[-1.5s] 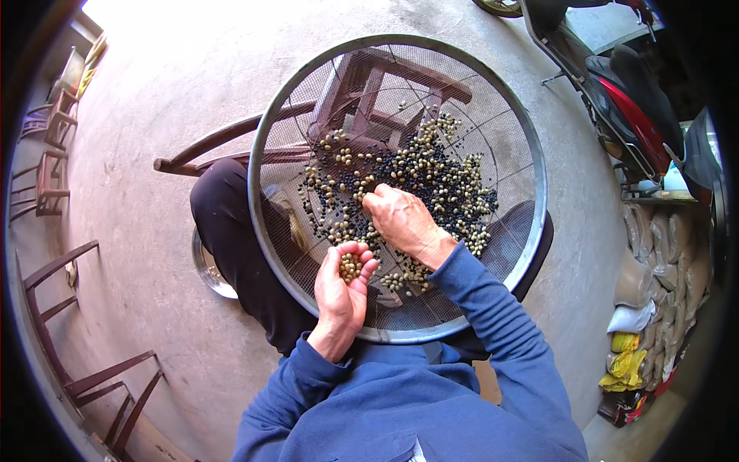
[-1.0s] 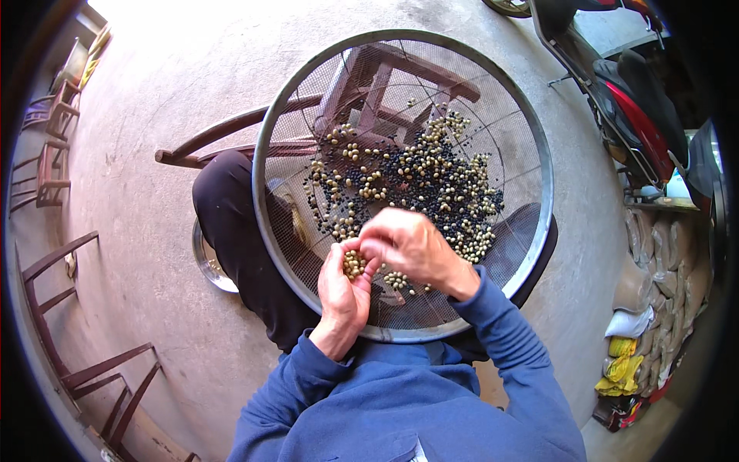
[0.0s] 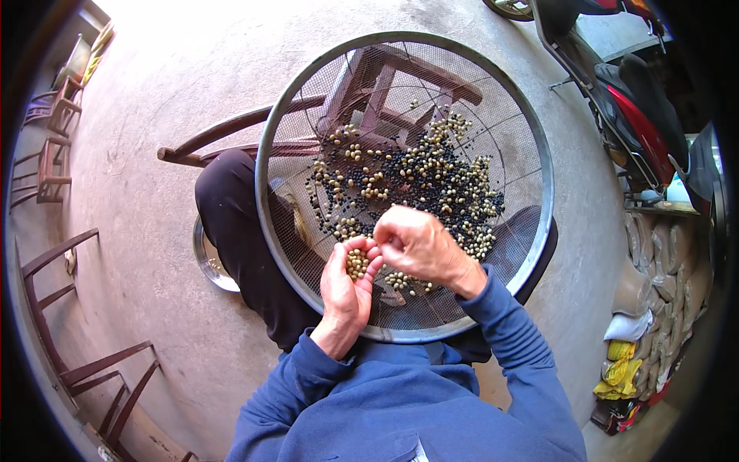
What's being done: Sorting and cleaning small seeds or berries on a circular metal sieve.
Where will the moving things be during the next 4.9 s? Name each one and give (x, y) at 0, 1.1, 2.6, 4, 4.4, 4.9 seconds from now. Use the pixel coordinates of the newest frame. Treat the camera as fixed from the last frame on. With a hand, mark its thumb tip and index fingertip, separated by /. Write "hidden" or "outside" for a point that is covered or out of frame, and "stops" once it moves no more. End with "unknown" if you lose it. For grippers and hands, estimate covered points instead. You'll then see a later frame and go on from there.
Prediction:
handful of pale yellow-green seeds: (357, 263) (357, 265) (364, 269) (372, 273) (358, 268) (361, 270)
left hand: (332, 242)/(359, 239) (335, 243)/(360, 241) (348, 246)/(368, 248) (357, 246)/(381, 254) (334, 242)/(363, 241) (342, 243)/(361, 250)
right hand: (384, 245)/(382, 240) (373, 212)/(371, 208) (348, 228)/(343, 222) (354, 226)/(351, 221) (375, 264)/(375, 258) (338, 231)/(337, 222)

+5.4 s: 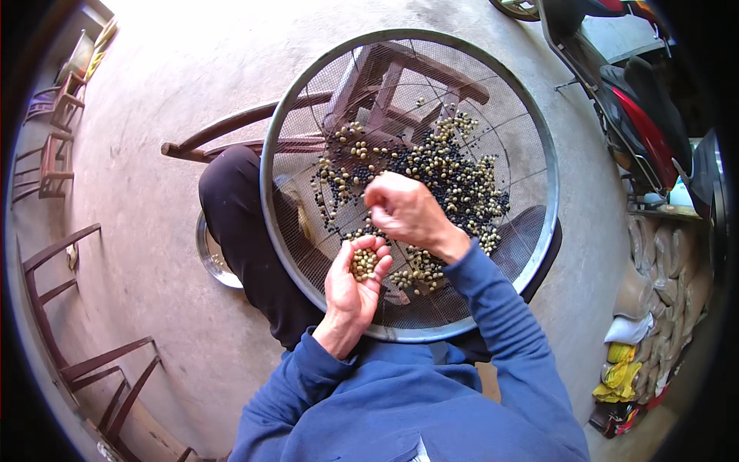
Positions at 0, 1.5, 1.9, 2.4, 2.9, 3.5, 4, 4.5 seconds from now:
left hand: (343, 238)/(369, 239) (328, 237)/(350, 240) (336, 237)/(359, 240) stops
right hand: (374, 210)/(372, 206) (400, 238)/(401, 236) (402, 237)/(402, 233) (401, 244)/(400, 236) (409, 247)/(409, 243) (405, 229)/(407, 224) (391, 240)/(394, 234) (397, 236)/(402, 232)

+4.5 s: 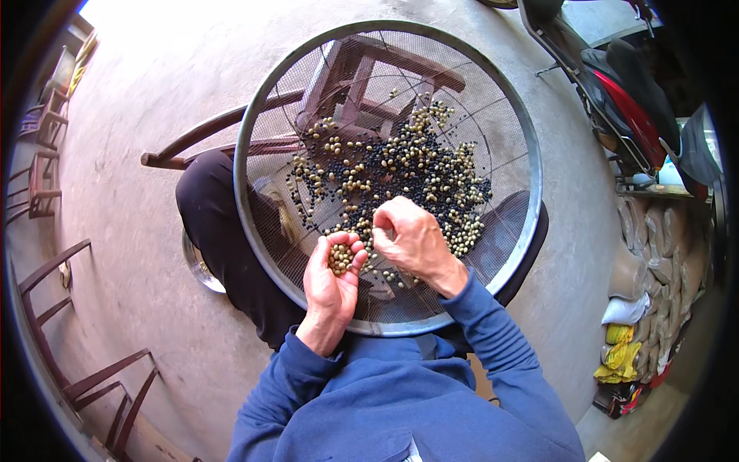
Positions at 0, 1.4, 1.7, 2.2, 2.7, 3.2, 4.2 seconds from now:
handful of pale yellow-green seeds: (341, 259) (337, 259) (337, 260) (335, 260) (333, 261) (320, 262) (332, 263)
left hand: (317, 236)/(340, 235) (315, 235)/(336, 236) (316, 235)/(339, 236) (312, 236)/(335, 236) (310, 236)/(329, 239) (299, 235)/(316, 239) (310, 236)/(330, 241)
right hand: (376, 230)/(380, 226) (374, 233)/(374, 227) (374, 236)/(372, 232) (365, 246)/(366, 238) (542, 196)/(539, 184) (541, 423)/(582, 394) (434, 235)/(435, 228)

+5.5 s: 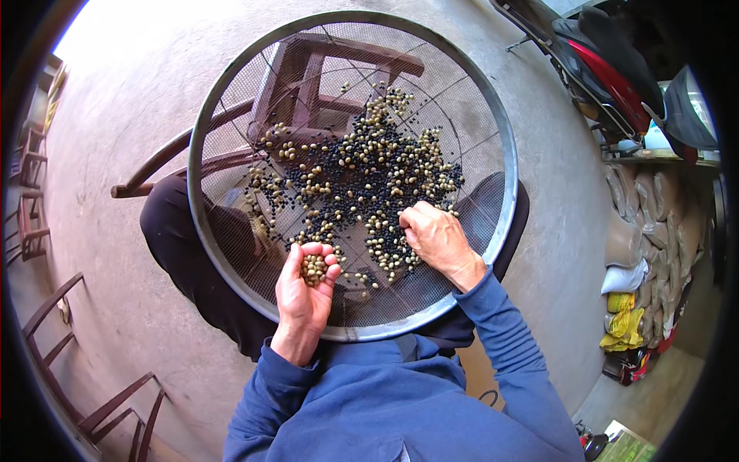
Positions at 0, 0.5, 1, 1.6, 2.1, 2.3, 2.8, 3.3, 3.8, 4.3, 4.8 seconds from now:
handful of pale yellow-green seeds: (313, 269) (316, 269) (313, 267) (315, 267) (317, 267) (316, 267) (319, 267) (317, 267) (315, 267) (314, 269) (176, 291)
right hand: (409, 228)/(408, 225) (358, 242)/(359, 235) (384, 222)/(387, 221) (344, 253)/(343, 245) (374, 224)/(373, 218) (375, 224)/(376, 220) (372, 228)/(371, 221) (368, 229)/(367, 225) (357, 238)/(358, 234) (350, 250)/(353, 252) (329, 313)/(331, 310)

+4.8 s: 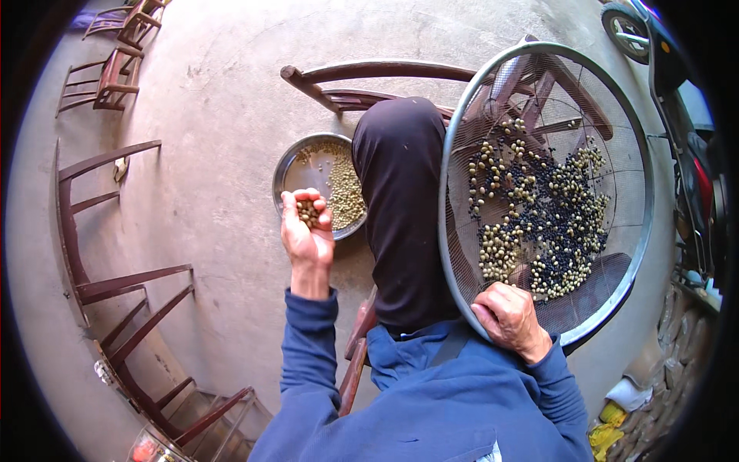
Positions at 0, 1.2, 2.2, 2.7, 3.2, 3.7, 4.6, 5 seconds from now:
left hand: (282, 195)/(304, 196) (343, 202)/(346, 200) (301, 220)/(299, 216) (309, 221)/(303, 206) (303, 225)/(296, 213) (288, 200)/(285, 192) (540, 249)/(550, 243) (535, 263)/(542, 259)
right hand: (475, 307)/(480, 306) (484, 319)/(490, 312) (492, 318)/(494, 314) (492, 318)/(495, 314) (491, 317)/(493, 313) (485, 310)/(487, 299) (572, 268)/(577, 256) (552, 274)/(558, 268)

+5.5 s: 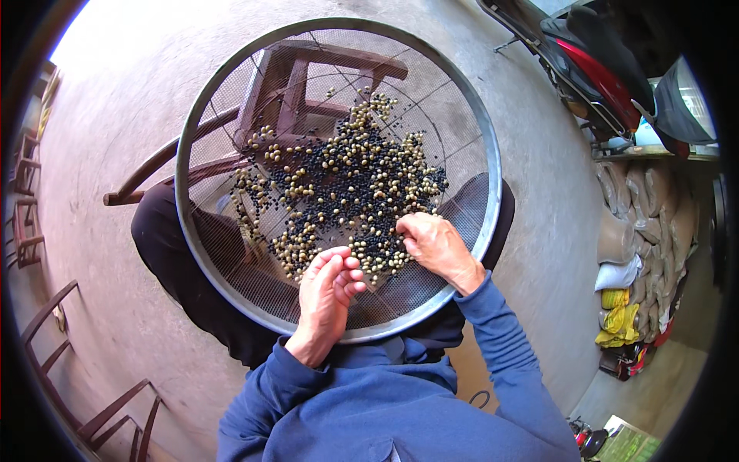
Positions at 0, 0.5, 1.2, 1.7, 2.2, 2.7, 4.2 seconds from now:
left hand: (333, 254)/(345, 250) (315, 246)/(356, 246) (312, 250)/(346, 250) (297, 252)/(326, 253) stops
right hand: (406, 237)/(402, 230) (384, 253)/(383, 246) (400, 247)/(399, 244) (381, 236)/(382, 231) (372, 242)/(370, 239) (366, 235)/(366, 232) (361, 246)/(361, 243)

